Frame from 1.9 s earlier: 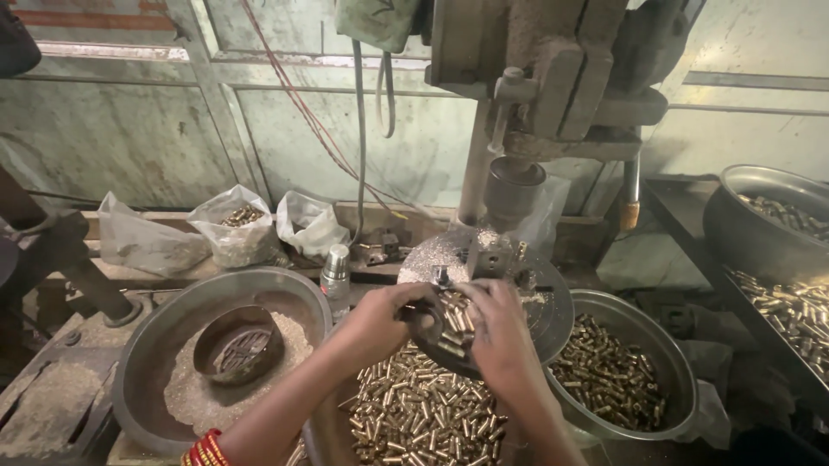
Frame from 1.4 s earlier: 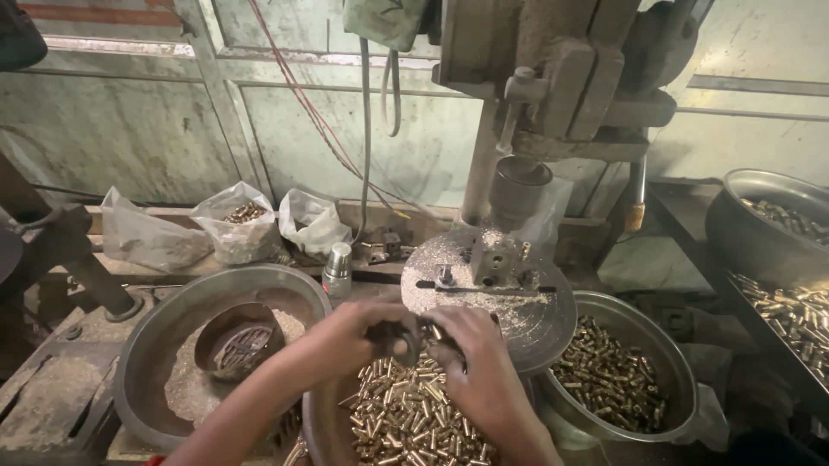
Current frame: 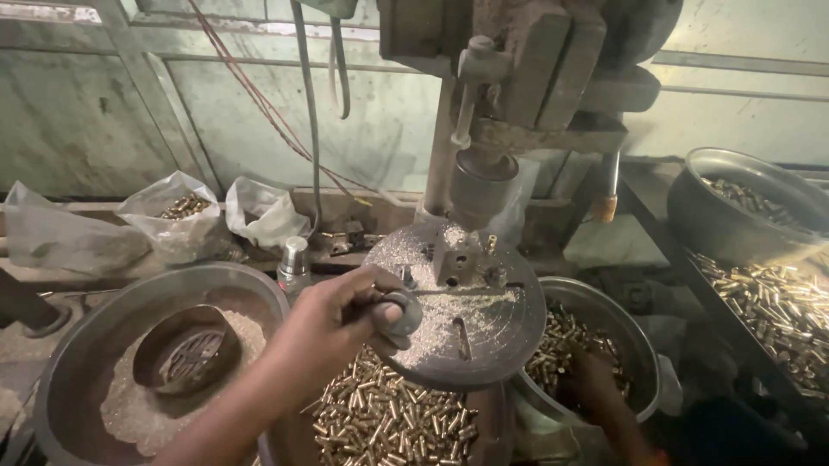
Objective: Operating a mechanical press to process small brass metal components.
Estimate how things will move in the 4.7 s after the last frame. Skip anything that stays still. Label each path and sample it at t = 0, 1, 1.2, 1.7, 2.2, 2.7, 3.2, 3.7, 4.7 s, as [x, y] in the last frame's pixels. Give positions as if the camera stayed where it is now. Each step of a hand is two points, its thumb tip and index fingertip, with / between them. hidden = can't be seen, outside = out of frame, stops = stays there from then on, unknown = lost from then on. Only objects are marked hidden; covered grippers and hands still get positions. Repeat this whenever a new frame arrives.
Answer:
round steel die holder: [400, 312] [450, 304] [462, 302] [451, 301] [456, 283] [455, 278] [463, 276] [452, 278] [440, 303]
small brass sleeve: hidden [546, 298] [498, 304] [478, 305] [472, 289] [467, 274] [462, 259] hidden hidden
left hand: [397, 315]/[406, 298] [454, 308]/[463, 296] [457, 299]/[469, 289] [448, 299]/[462, 295] [454, 288]/[456, 264] [456, 287]/[437, 215] [450, 277]/[431, 232] [456, 289]/[464, 272] [435, 310]/[438, 295]
right hand: [572, 358]/[567, 345] [551, 310]/[554, 293] [507, 316]/[509, 293] [488, 310]/[480, 289] [491, 311]/[490, 282] [555, 143]/[560, 128] [550, 147]/[552, 137] [518, 319]/[518, 315] [472, 297]/[469, 287]

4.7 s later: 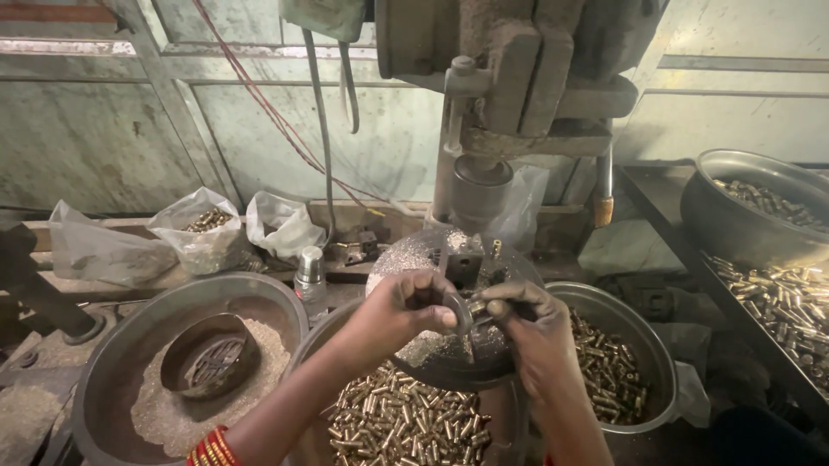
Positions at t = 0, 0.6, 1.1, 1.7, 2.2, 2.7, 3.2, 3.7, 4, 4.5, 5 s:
round steel die holder: [456, 312] [465, 284] [468, 294] [463, 276] [449, 291] [421, 295] [439, 301] [457, 294] [457, 284] [462, 279] [472, 289]
press lever with orange tip: [605, 189] [605, 189] [605, 189] [605, 189] [605, 189] [605, 189] [605, 189] [605, 189] [605, 189] [591, 173] [595, 181]
small brass sleeve: [478, 307] [462, 268] [466, 280] hidden hidden hidden hidden hidden hidden hidden hidden
small brass sleeve: hidden hidden hidden hidden hidden [470, 295] [463, 292] [458, 268] [456, 266] [459, 264] [470, 273]
left hand: [451, 319]/[454, 304] [460, 297]/[446, 263] [459, 300]/[447, 235] [465, 289]/[471, 262] [462, 305]/[468, 287] [422, 303]/[432, 284] [437, 306]/[444, 291] [448, 298]/[451, 274] [451, 293]/[453, 268] [443, 285]/[435, 221] [453, 294]/[433, 233]
right hand: [488, 305]/[485, 295] [513, 299]/[506, 286] [549, 145]/[559, 119] [533, 269]/[529, 254] [542, 317]/[541, 308] [489, 299]/[487, 285] [479, 295]/[473, 282] [506, 295]/[495, 286] [504, 301]/[492, 289] [560, 181]/[596, 141] [544, 144]/[540, 131]

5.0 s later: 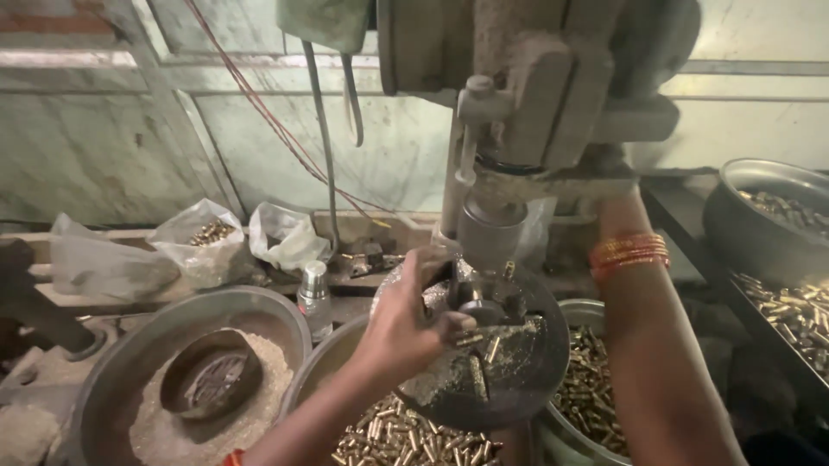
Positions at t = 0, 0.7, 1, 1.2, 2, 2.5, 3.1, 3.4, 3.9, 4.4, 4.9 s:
round steel die holder: [481, 312] [467, 310] [456, 326] [426, 319] [473, 338] [459, 322] [468, 312] [467, 307] [470, 316] [460, 306] [440, 330]
press lever with orange tip: [611, 201] [615, 211] [615, 211] [615, 211] [615, 211] [615, 211] [615, 211] [613, 206] [606, 209] [598, 214] [598, 214]
small brass sleeve: hidden hidden hidden hidden [501, 328] [462, 295] [467, 294] [465, 290] [468, 302] hidden hidden
left hand: [461, 317]/[440, 253] [469, 320]/[477, 294] [464, 345]/[475, 323] [431, 326]/[432, 299] [470, 350]/[475, 333] [456, 328]/[459, 308] [452, 313]/[439, 258] [458, 312]/[439, 241] [453, 317]/[434, 260] [458, 319]/[467, 292] [448, 344]/[458, 323]
right hand: [556, 157]/[552, 143] [529, 350]/[523, 350] [532, 354]/[521, 351] [528, 366]/[521, 358] [515, 330]/[517, 313] [514, 325]/[511, 303] [520, 332]/[514, 316] [577, 207]/[617, 156] [556, 153]/[567, 137] [533, 321]/[528, 321] [545, 340]/[544, 331]

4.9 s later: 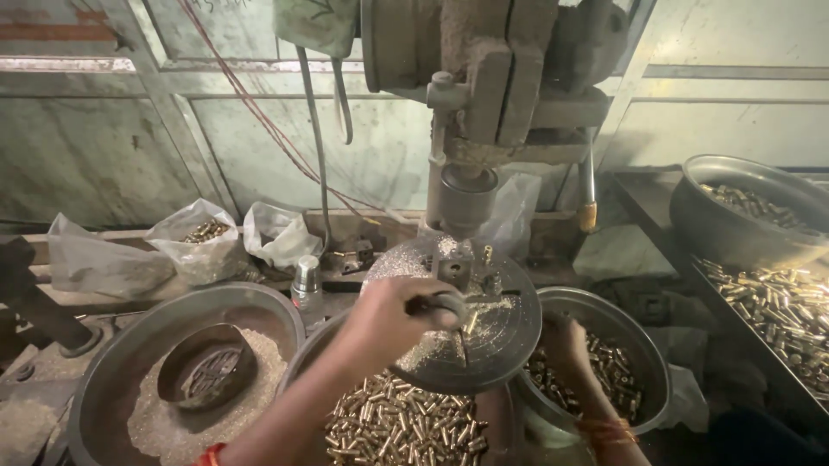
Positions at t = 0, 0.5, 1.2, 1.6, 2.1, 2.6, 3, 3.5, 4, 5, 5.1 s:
round steel die holder: [444, 308] [433, 305] [449, 293] [453, 288] [459, 293] [454, 281] [453, 290] [416, 310] [445, 314] [451, 296] [452, 293]
small brass sleeve: hidden [478, 296] [453, 272] [452, 271] [457, 280] [453, 288] [450, 295] [446, 303] hidden hidden hidden
small brass sleeve: hidden hidden hidden hidden hidden hidden hidden [557, 299] [476, 304] [450, 276] [450, 277]
left hand: [452, 320]/[460, 301] [430, 312]/[436, 297] [441, 298]/[444, 277] [444, 289]/[422, 228] [444, 299]/[427, 234] [445, 295]/[455, 269] [459, 303]/[465, 278] [420, 319]/[426, 298] [444, 318]/[450, 300] [445, 305]/[449, 285] [442, 303]/[445, 277]
right hand: [540, 328]/[539, 320] [501, 296]/[497, 287] [496, 296]/[495, 276] [540, 257]/[560, 233] [532, 149]/[532, 131] [539, 259]/[535, 251] [518, 339]/[517, 333] [562, 303]/[555, 298] [489, 306]/[489, 292] [492, 308]/[482, 295] [492, 310]/[482, 298]

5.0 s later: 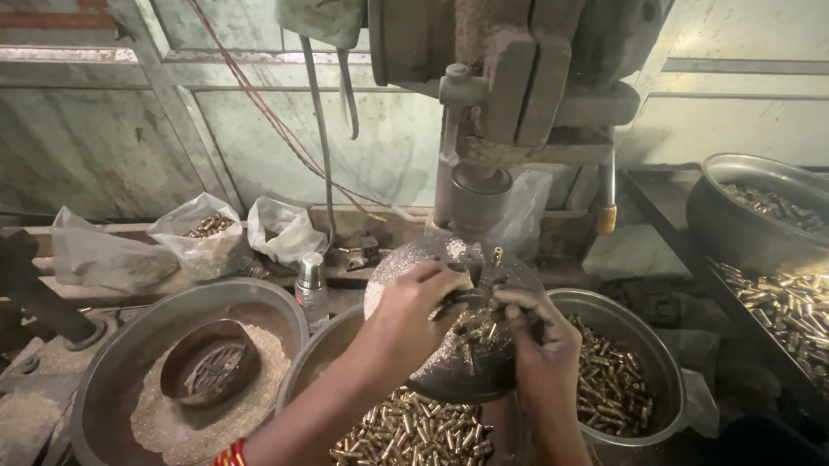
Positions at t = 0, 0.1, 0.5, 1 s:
left hand: [461, 305]/[465, 285] [457, 303]/[461, 276] [451, 290]/[434, 219] [457, 299]/[437, 239]
right hand: [508, 308]/[498, 295] [508, 310]/[498, 298] [561, 196]/[590, 160] [585, 129]/[575, 111]

